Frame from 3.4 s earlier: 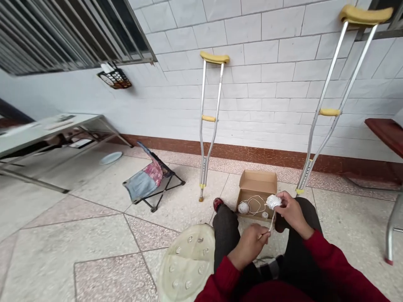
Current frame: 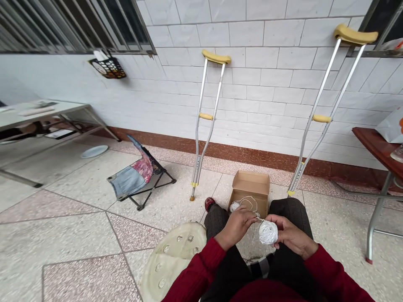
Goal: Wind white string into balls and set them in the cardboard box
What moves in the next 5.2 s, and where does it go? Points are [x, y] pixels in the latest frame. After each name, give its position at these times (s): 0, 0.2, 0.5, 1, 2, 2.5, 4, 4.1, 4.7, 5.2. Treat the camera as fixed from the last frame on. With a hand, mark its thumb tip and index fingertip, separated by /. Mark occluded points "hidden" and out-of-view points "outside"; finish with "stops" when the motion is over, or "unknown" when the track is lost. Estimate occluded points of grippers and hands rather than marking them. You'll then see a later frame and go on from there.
large white string ball: [268, 232] [270, 221] [271, 197] [264, 217] [265, 224] hidden [262, 232] [263, 228] [268, 204] [270, 214]
left hand: [260, 220]/[259, 226] [263, 226]/[263, 233] [259, 238]/[258, 249] [257, 212]/[256, 221] [258, 226]/[256, 240] [258, 227]/[257, 236] [256, 216]/[252, 228] [256, 217]/[254, 229] [257, 234]/[252, 247] [261, 226]/[257, 239]
right hand: [270, 240]/[266, 229] [271, 228]/[265, 211] [272, 203]/[271, 194] [263, 226]/[261, 212] [269, 231]/[262, 213] unknown

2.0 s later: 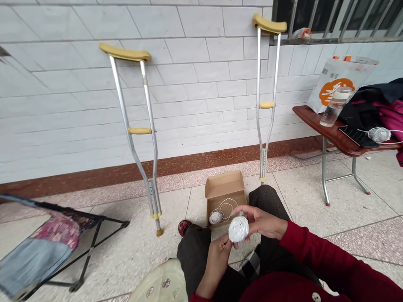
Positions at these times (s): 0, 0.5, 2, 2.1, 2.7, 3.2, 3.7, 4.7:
large white string ball: [239, 229] hidden [241, 235] [239, 233] [240, 203] [243, 214] [240, 239] [241, 227]
left hand: [236, 231]/[238, 246] [236, 233]/[238, 241] [230, 222]/[229, 237] [231, 223]/[232, 237] [237, 240]/[236, 255] [239, 229]/[239, 244] [235, 228]/[235, 238] [235, 234]/[237, 240]

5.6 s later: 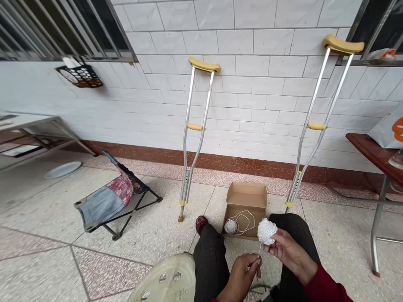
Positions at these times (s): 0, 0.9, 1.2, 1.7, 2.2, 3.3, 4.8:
large white string ball: [267, 232] [266, 273] [274, 237] [266, 251] [268, 270] [273, 258] [273, 218]
left hand: [262, 255]/[261, 277] [256, 249]/[256, 260] [269, 269]/[266, 284] [267, 269]/[267, 278] [267, 259]/[268, 263] [267, 245]/[268, 253] [270, 264]/[270, 284]
right hand: [268, 235]/[264, 231] [269, 289]/[260, 261] [278, 248]/[273, 222] [268, 262]/[265, 245] [272, 281]/[265, 260] [277, 269]/[267, 251] [273, 227]/[274, 216]

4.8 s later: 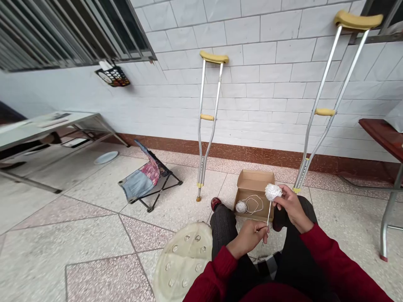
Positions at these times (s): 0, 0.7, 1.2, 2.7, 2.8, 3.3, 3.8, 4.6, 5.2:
large white string ball: [273, 192] [269, 228] [268, 204] [268, 212] [267, 222] [268, 203] [269, 178] [272, 186] [268, 220]
left hand: [268, 227]/[267, 241] [261, 213]/[260, 224] [269, 222]/[269, 235] [266, 220]/[266, 229] [264, 215]/[264, 222] [262, 198]/[269, 199] [270, 213]/[269, 225] [272, 211]/[273, 222] [263, 206]/[264, 215]
right hand: [272, 199]/[274, 191] [271, 239]/[265, 225] [270, 213]/[270, 204] [271, 216]/[268, 206] [270, 228]/[267, 218] [271, 211]/[269, 199] [270, 183]/[273, 175] [273, 193]/[275, 185] [272, 231]/[269, 217]

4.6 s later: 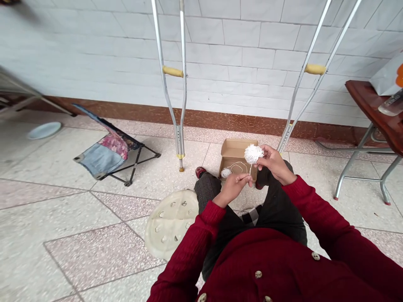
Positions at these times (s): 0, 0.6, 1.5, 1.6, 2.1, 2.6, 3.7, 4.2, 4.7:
large white string ball: [253, 154] [248, 185] [252, 189] [252, 182] [250, 176] [253, 164] [251, 174] [254, 152] [251, 175]
left hand: [252, 177]/[253, 187] [243, 174]/[243, 182] [245, 179]/[245, 185] [244, 179]/[245, 186] [245, 182]/[244, 187] [249, 182]/[249, 190] [244, 178]/[244, 185] [252, 182]/[252, 190] [244, 171]/[247, 173]
right hand: [254, 160]/[256, 153] [251, 195]/[248, 183] [257, 196]/[252, 185] [257, 191]/[249, 174] [252, 183]/[250, 173] [252, 169]/[252, 162] [253, 179]/[252, 170] [253, 158]/[258, 151] [256, 181]/[247, 169]

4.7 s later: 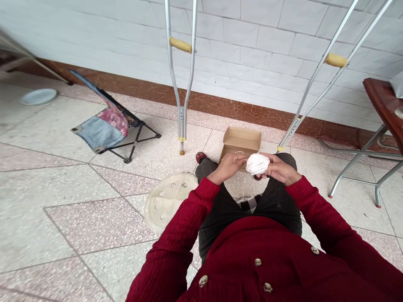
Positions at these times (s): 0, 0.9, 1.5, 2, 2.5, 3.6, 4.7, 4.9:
large white string ball: [257, 164] [261, 154] [255, 154] [255, 159] [257, 141] [252, 166] [256, 144] [259, 141]
left hand: [249, 159]/[252, 162] [250, 163]/[252, 167] [250, 151]/[250, 157] [252, 148]/[249, 155] [252, 151]/[253, 157] unknown
right hand: [262, 170]/[253, 158] [265, 158]/[258, 150] [257, 158]/[257, 152] [259, 161]/[256, 158] [261, 142]/[258, 141] [257, 173]/[252, 164] [256, 150]/[261, 143] [257, 149]/[262, 138]

